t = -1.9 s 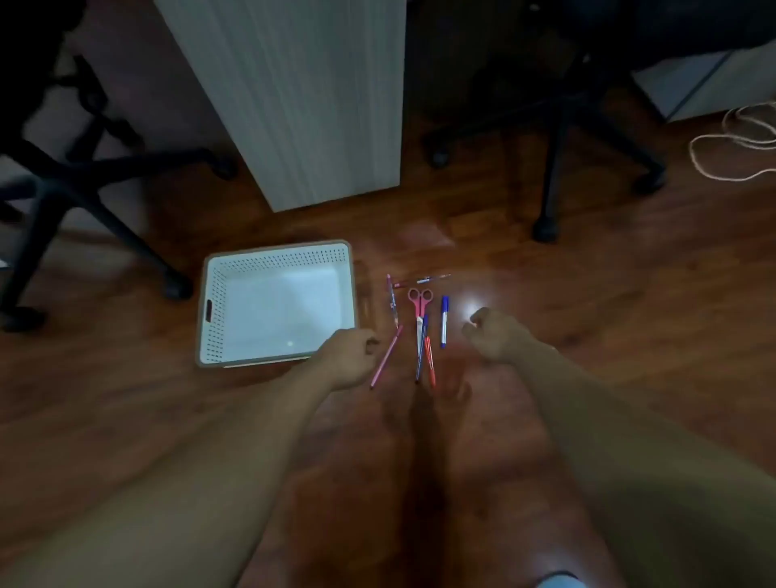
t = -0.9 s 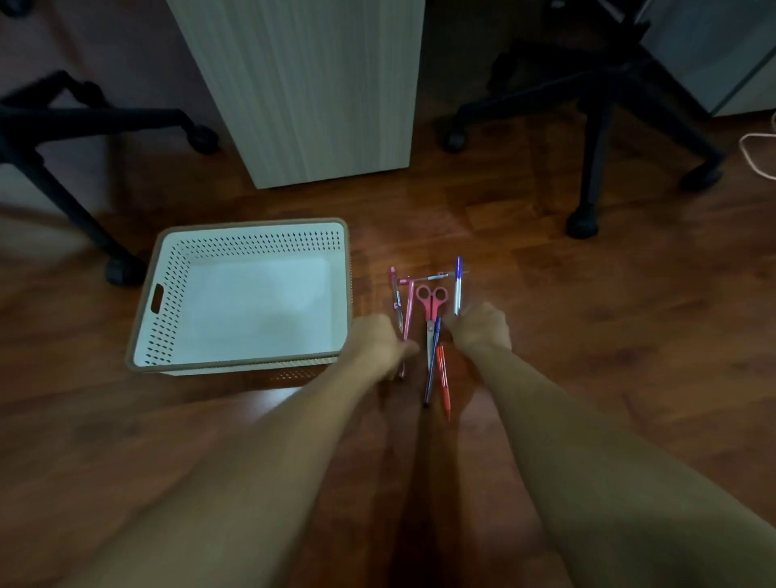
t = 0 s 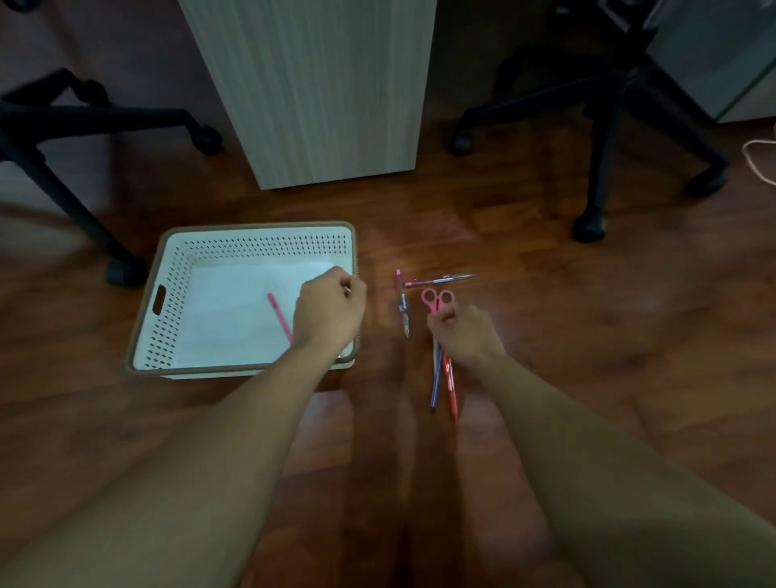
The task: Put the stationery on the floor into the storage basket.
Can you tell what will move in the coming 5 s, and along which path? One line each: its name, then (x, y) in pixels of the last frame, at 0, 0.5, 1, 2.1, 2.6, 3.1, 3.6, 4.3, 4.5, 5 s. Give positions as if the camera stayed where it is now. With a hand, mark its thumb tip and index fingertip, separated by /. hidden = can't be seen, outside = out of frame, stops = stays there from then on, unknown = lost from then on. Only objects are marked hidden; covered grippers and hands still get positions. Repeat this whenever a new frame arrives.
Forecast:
white marker with blue cap: (326, 304) (319, 335) stops
slim blue pen: (436, 376) (435, 360) (440, 323) hidden (332, 303) stops
red pen: (451, 388) (450, 380) (466, 357) hidden (343, 329) stops
pink-handled scissors: (438, 308) (438, 308) (438, 308) (438, 308) (463, 346) (470, 352) (408, 266) (355, 290) stops
clear pen with pink cap: (403, 302) (403, 302) (403, 302) (403, 302) (400, 301) (414, 316) (348, 238) (350, 304) stops
clear pen with pink cap: (438, 280) (438, 280) (438, 280) (438, 280) (438, 280) (438, 280) (438, 280) (438, 280) (438, 280) (461, 280)
left hand: (353, 278)/(355, 296) (444, 386)/(418, 382) (446, 358)/(425, 364) (365, 274)/(362, 275) (408, 342)/(401, 334) (408, 348)/(386, 332) (351, 273)/(344, 268) (306, 345)/(294, 370) (321, 345)/(308, 375) (356, 308)/(358, 330)
right hand: (429, 319)/(433, 330) (441, 384)/(459, 395) (460, 363)/(472, 382) (430, 330)/(433, 323) (458, 365)/(470, 354) (458, 370)/(473, 369) (397, 270)/(398, 289) (408, 291)/(411, 279) (441, 317)/(428, 283) (452, 286)/(470, 280)

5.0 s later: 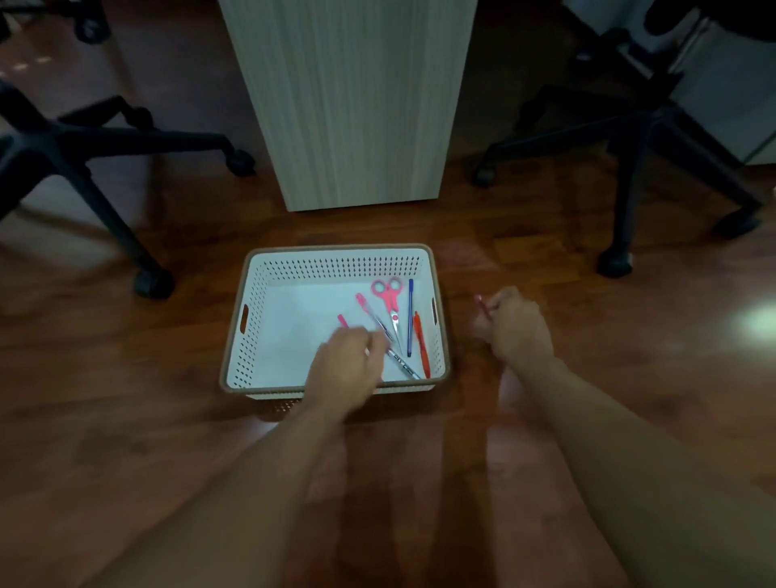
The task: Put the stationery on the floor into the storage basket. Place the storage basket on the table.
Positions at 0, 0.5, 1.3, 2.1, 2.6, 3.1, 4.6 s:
white storage basket: (336, 320) (344, 323) (378, 322) (378, 309) outside hidden hidden
clear pen with pink cap: (485, 308) (387, 280) (323, 338) stops
left hand: (379, 329)/(378, 353) (250, 353)/(233, 349) (284, 329)/(282, 338) (262, 320)/(258, 330) outside unknown
right hand: (476, 314)/(495, 309) (398, 262)/(412, 264) (468, 340)/(462, 331) (472, 322)/(472, 334) outside/(713, 16) unknown

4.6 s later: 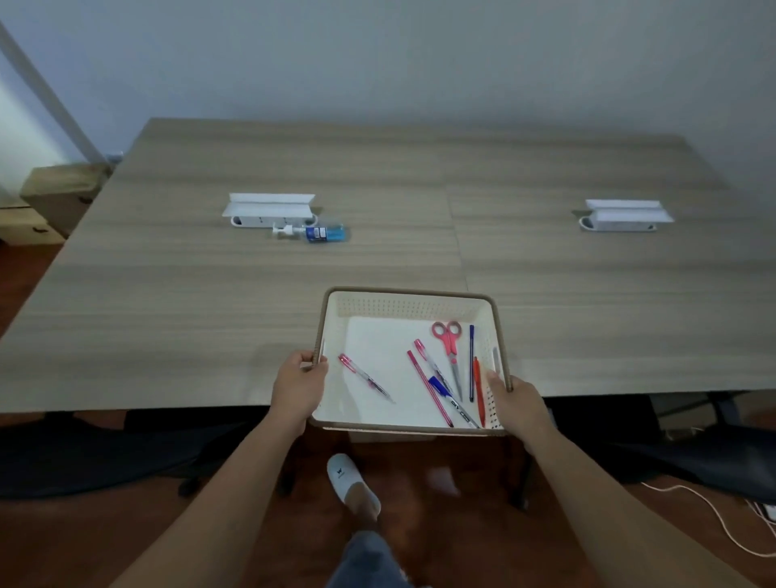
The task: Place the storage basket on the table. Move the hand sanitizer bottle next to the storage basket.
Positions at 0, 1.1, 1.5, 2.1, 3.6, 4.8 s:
white storage basket: (411, 361) (407, 267) (417, 252) (411, 230) (398, 227) (397, 228)
blue hand sanitizer pump bottle: (316, 233) (316, 233) (316, 233) (316, 233) (307, 213) (331, 206)
left hand: (324, 358)/(324, 359) (344, 279)/(346, 280) (355, 264)/(360, 265) (355, 241)/(359, 242) (293, 199)/(292, 199) (349, 230)/(346, 241)
right hand: (490, 369)/(484, 390) (468, 282)/(464, 289) (476, 267)/(470, 274) (465, 243)/(461, 251) (311, 226)/(319, 213) (438, 227)/(444, 225)

